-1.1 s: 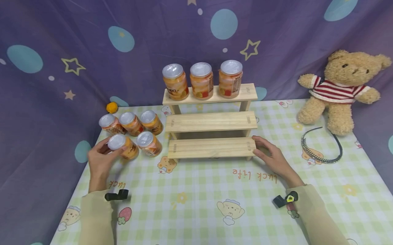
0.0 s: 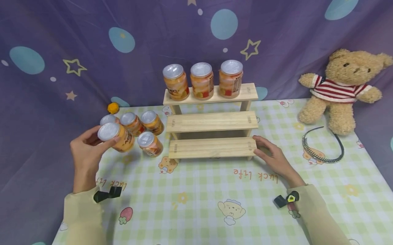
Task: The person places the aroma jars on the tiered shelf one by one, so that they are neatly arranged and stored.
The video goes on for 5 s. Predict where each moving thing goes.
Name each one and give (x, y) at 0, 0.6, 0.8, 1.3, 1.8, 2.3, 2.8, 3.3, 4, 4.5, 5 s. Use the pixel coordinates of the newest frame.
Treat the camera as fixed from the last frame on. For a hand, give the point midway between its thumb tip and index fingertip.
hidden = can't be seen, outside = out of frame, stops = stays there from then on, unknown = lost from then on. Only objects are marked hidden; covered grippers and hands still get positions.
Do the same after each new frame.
orange aroma jar with silver lid: (117, 137) (131, 127) (139, 125) (164, 120) (187, 117) (204, 115) (221, 114) (231, 112) stops
left hand: (107, 133) (122, 123) (132, 120) (156, 115) (183, 111) (201, 108) (219, 107) (230, 105) (232, 106) (219, 106) (189, 112)

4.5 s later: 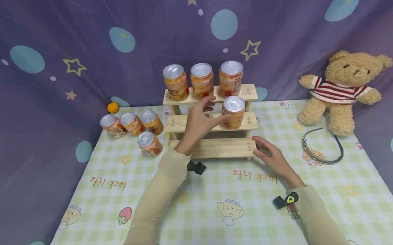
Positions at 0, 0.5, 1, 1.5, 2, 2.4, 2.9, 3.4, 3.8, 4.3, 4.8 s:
orange aroma jar with silver lid: (150, 144) (150, 144) (150, 144) (150, 144) (150, 144) (149, 144) (149, 144) (149, 145) (147, 143) (142, 137) (148, 129)
left hand: (219, 107) (189, 112) (157, 118) (140, 127) (138, 134) (143, 139) (143, 139) (143, 139) (141, 138) (136, 132) (139, 124)

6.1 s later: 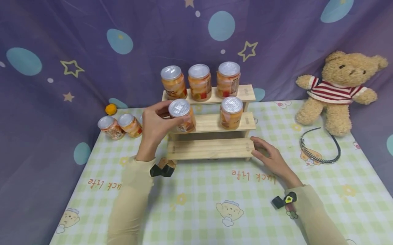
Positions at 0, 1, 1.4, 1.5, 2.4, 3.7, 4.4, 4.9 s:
orange aroma jar with silver lid: (183, 116) (201, 115) stops
left hand: (178, 110) (197, 108) (198, 107) (198, 107) (169, 110) (100, 117) (100, 121) (104, 121)

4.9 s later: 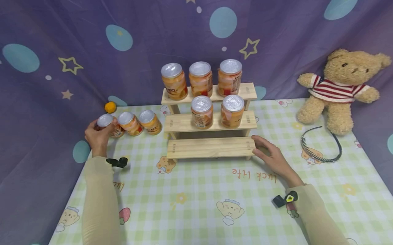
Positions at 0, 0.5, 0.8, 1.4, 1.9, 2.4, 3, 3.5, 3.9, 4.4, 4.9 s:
orange aroma jar with silver lid: (111, 126) (110, 126) (106, 127) (101, 127) (104, 120) (113, 116) (137, 112) (158, 112) (171, 114) (177, 114) (176, 114)
left hand: (104, 120) (103, 120) (97, 121) (92, 120) (95, 114) (106, 109) (131, 105) (153, 105) (165, 106) (172, 107) (172, 107)

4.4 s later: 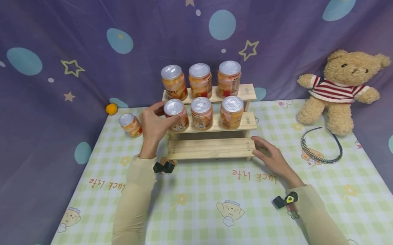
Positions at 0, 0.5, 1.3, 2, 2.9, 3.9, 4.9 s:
orange aroma jar with silver lid: (131, 125) (131, 125) (131, 125) (131, 125) (130, 125) (122, 128) (129, 132)
left hand: (172, 109) (172, 108) (128, 101) (117, 113) (125, 120) (118, 122) (127, 123)

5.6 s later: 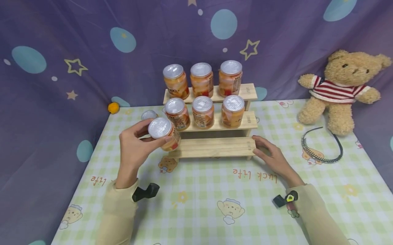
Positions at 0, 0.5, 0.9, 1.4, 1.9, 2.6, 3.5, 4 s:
orange aroma jar with silver lid: (165, 134) (188, 137) (204, 139) (220, 140) (223, 140) stops
left hand: (159, 129) (185, 132) (201, 134) (218, 136) (222, 137) (217, 138) (162, 138) (139, 124)

